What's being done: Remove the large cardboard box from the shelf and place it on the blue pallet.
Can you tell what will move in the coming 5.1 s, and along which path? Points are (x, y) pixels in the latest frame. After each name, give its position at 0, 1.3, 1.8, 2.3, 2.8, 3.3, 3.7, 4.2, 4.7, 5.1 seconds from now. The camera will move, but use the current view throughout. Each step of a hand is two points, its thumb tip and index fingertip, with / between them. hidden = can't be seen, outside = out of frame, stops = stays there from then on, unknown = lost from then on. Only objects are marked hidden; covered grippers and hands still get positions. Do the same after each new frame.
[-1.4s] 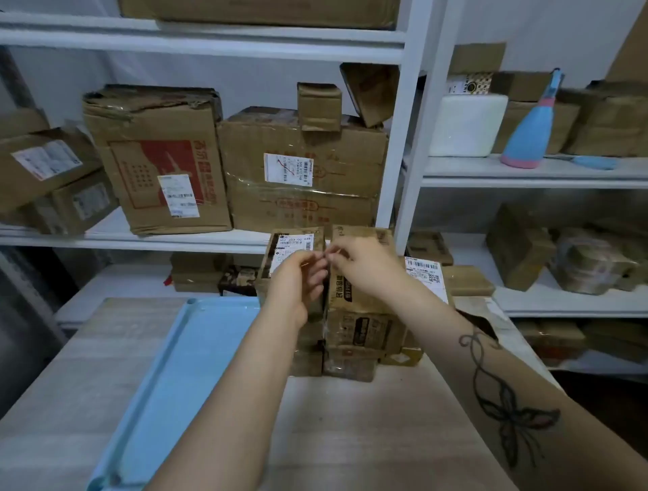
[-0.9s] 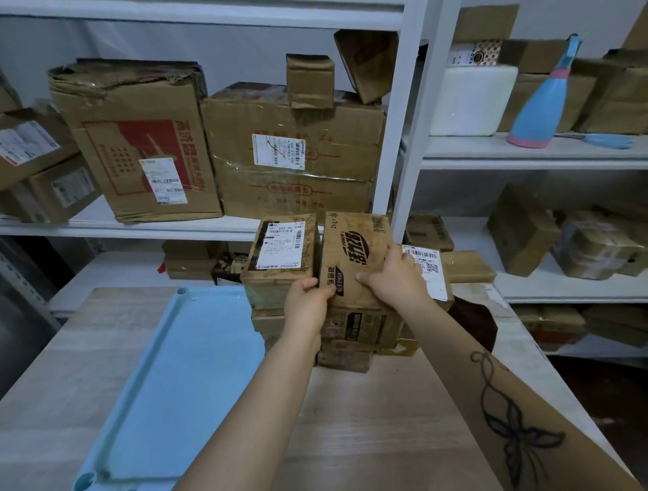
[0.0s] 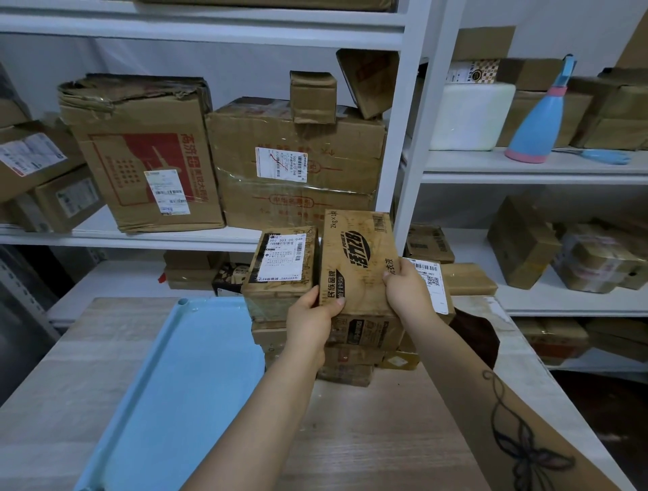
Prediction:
large cardboard box with black logo: (358, 273) (358, 225) (366, 195) (340, 202) (349, 209) (328, 177) (319, 166) (305, 174) (277, 188) (274, 211)
left hand: (344, 301)/(335, 283) (370, 287)/(329, 250) (364, 270)/(326, 218) (299, 273)/(273, 201) (297, 266)/(279, 213) (225, 179)/(246, 190) (241, 186)/(242, 206) (189, 176)/(212, 194) (221, 183)/(182, 175) (219, 193)/(186, 162)
right hand: (387, 269)/(389, 259) (377, 226)/(395, 200) (396, 209)/(416, 186) (400, 177)/(382, 186) (431, 153)/(451, 153) (419, 142)/(434, 115) (414, 130)/(413, 138) (410, 144)/(393, 125) (392, 148)/(361, 162) (358, 171)/(359, 197)

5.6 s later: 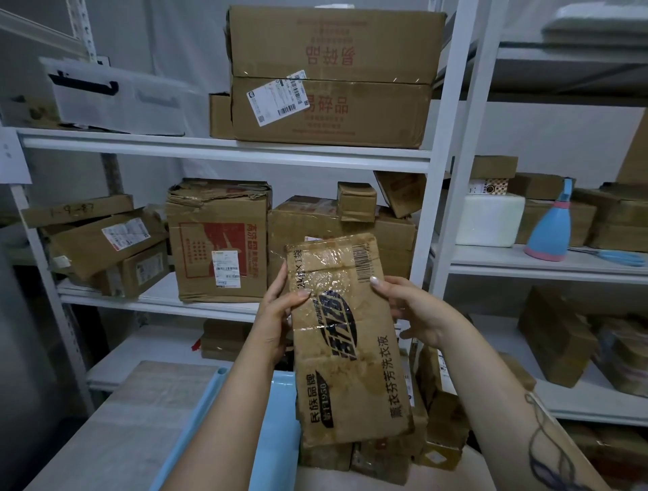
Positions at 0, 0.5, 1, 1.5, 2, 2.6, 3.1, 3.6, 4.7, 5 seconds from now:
large cardboard box with black logo: (346, 337) (343, 323) (352, 303) (359, 272) (296, 284) (263, 287) (213, 310) (209, 332) (247, 379) (249, 377)
left hand: (316, 296)/(300, 262) (309, 286)/(289, 251) (306, 271)/(304, 260) (317, 270)/(324, 261) (245, 297)/(276, 287) (212, 304)/(244, 299) (184, 326)/(198, 325) (185, 340)/(190, 347) (234, 377)/(238, 382) (236, 374)/(240, 380)
right hand: (364, 281)/(371, 281) (362, 282)/(356, 289) (363, 264)/(361, 273) (318, 295)/(366, 225) (344, 252)/(390, 249) (316, 292)/(327, 267) (267, 310)/(275, 291) (249, 328)/(274, 300) (263, 445)/(266, 396) (260, 453)/(268, 402)

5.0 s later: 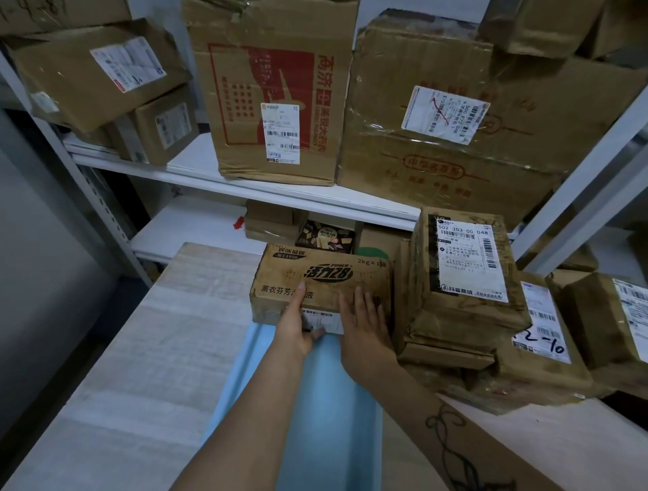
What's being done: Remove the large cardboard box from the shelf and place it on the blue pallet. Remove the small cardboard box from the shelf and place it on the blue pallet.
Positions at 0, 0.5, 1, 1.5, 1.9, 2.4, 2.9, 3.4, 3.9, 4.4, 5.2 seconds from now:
large cardboard box with black logo: (322, 286) (326, 283) (327, 284) (328, 296) (352, 333) stops
small cardboard box with doodles and black stripe: (467, 276) (467, 276) (467, 276) (467, 276) (467, 276) (474, 279) (494, 211) (471, 257) (460, 264) (456, 260) (458, 233)
left hand: (308, 284)/(310, 288) (313, 279)/(316, 285) (315, 280)/(329, 289) (312, 298)/(323, 309) (362, 272)/(377, 273) (465, 277)/(437, 272) (465, 265)/(432, 221) (446, 325)/(419, 257) (431, 254)/(444, 267) (429, 261)/(427, 264) (480, 259)/(393, 212)
right hand: (342, 375)/(346, 318) (338, 373)/(347, 319) (335, 328)/(344, 279) (334, 310)/(332, 265) (393, 265)/(386, 231) (491, 267)/(483, 282) (514, 244)/(514, 211) (493, 265)/(501, 228) (479, 269)/(488, 220) (485, 267)/(476, 214) (496, 236)/(476, 225)

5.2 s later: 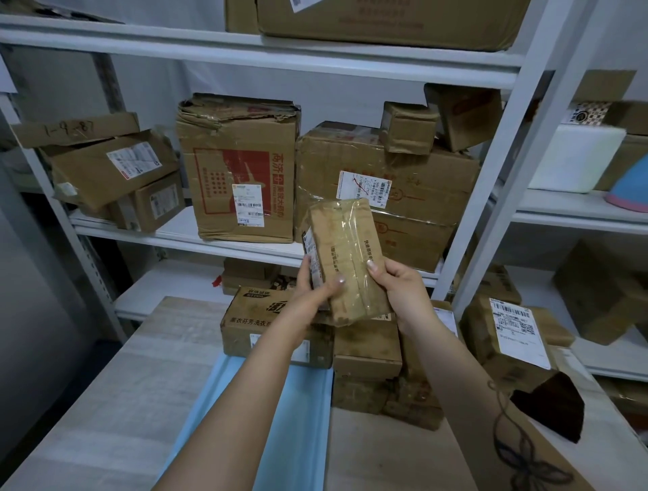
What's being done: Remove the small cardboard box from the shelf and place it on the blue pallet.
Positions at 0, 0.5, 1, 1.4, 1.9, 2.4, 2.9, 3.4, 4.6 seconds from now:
small cardboard box with doodles and black stripe: (344, 261) (338, 255) (337, 258) (326, 259) (310, 263) (266, 270) (248, 281) (256, 289) (258, 295)
left hand: (352, 275)/(315, 253) (302, 260)/(332, 264) (305, 269)/(323, 273) (307, 276)/(317, 277) (275, 281)/(301, 276) (266, 290)/(261, 285) (251, 285)/(254, 301) (244, 280)/(249, 294) (237, 279)/(244, 295)
right hand: (370, 263)/(360, 257) (367, 259)/(353, 266) (346, 277)/(361, 256) (350, 266)/(358, 253) (347, 268)/(340, 257) (348, 277)/(333, 274) (334, 276)/(330, 287) (356, 277)/(351, 280) (353, 285)/(347, 286)

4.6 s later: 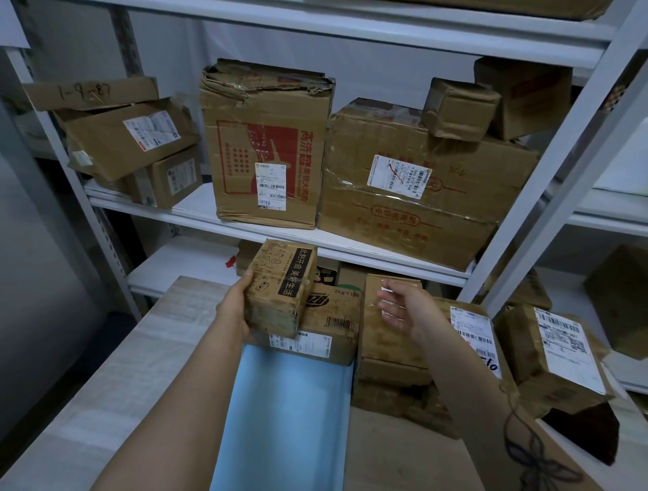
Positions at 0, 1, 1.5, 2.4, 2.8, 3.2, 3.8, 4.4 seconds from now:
flat cardboard box with 12V4A label: (392, 336) (392, 336) (392, 336) (400, 321) (399, 328) (405, 309) (395, 302) (387, 361)
left hand: (260, 269)/(266, 285) (372, 288)/(365, 269) (464, 345)/(463, 332) (372, 337)/(351, 332) (381, 341)/(369, 342) (374, 326)/(371, 327) (385, 316)/(365, 303) (341, 359)/(345, 330)
right hand: (387, 284)/(378, 284) (409, 295)/(397, 294) (499, 350)/(502, 340) (434, 348)/(432, 341) (426, 339)/(427, 341) (409, 331)/(424, 321) (408, 336)/(411, 309) (401, 331)/(399, 340)

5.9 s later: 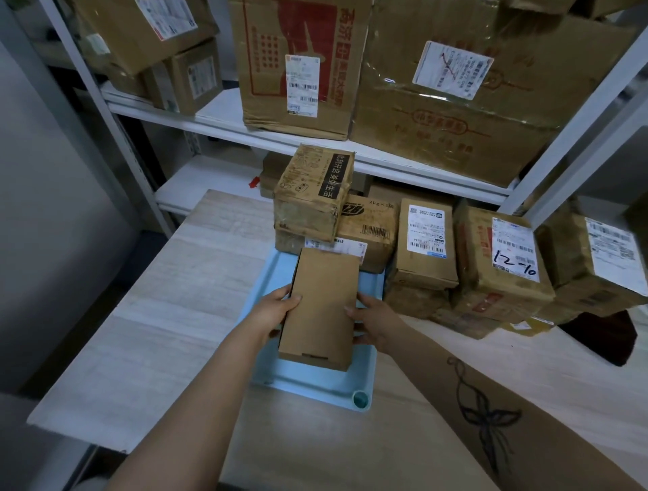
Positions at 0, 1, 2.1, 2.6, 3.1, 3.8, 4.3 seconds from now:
flat cardboard box with 12V4A label: (321, 308) (329, 306) (291, 296) stops
flat cardboard box with white and blue label: (425, 245) (425, 245) (425, 245) (425, 245) (433, 242) (428, 230) (423, 229)
left hand: (301, 291)/(300, 285) (300, 288)/(309, 294) (278, 287)/(269, 277) (309, 268)/(310, 267) (408, 262)/(405, 269) (395, 270)/(396, 264) (401, 255)/(395, 251)
right hand: (344, 310)/(349, 293) (354, 304)/(348, 288) (318, 311)/(308, 305) (379, 271)/(373, 284) (435, 277)/(436, 283) (432, 260)/(426, 259) (433, 250)/(427, 253)

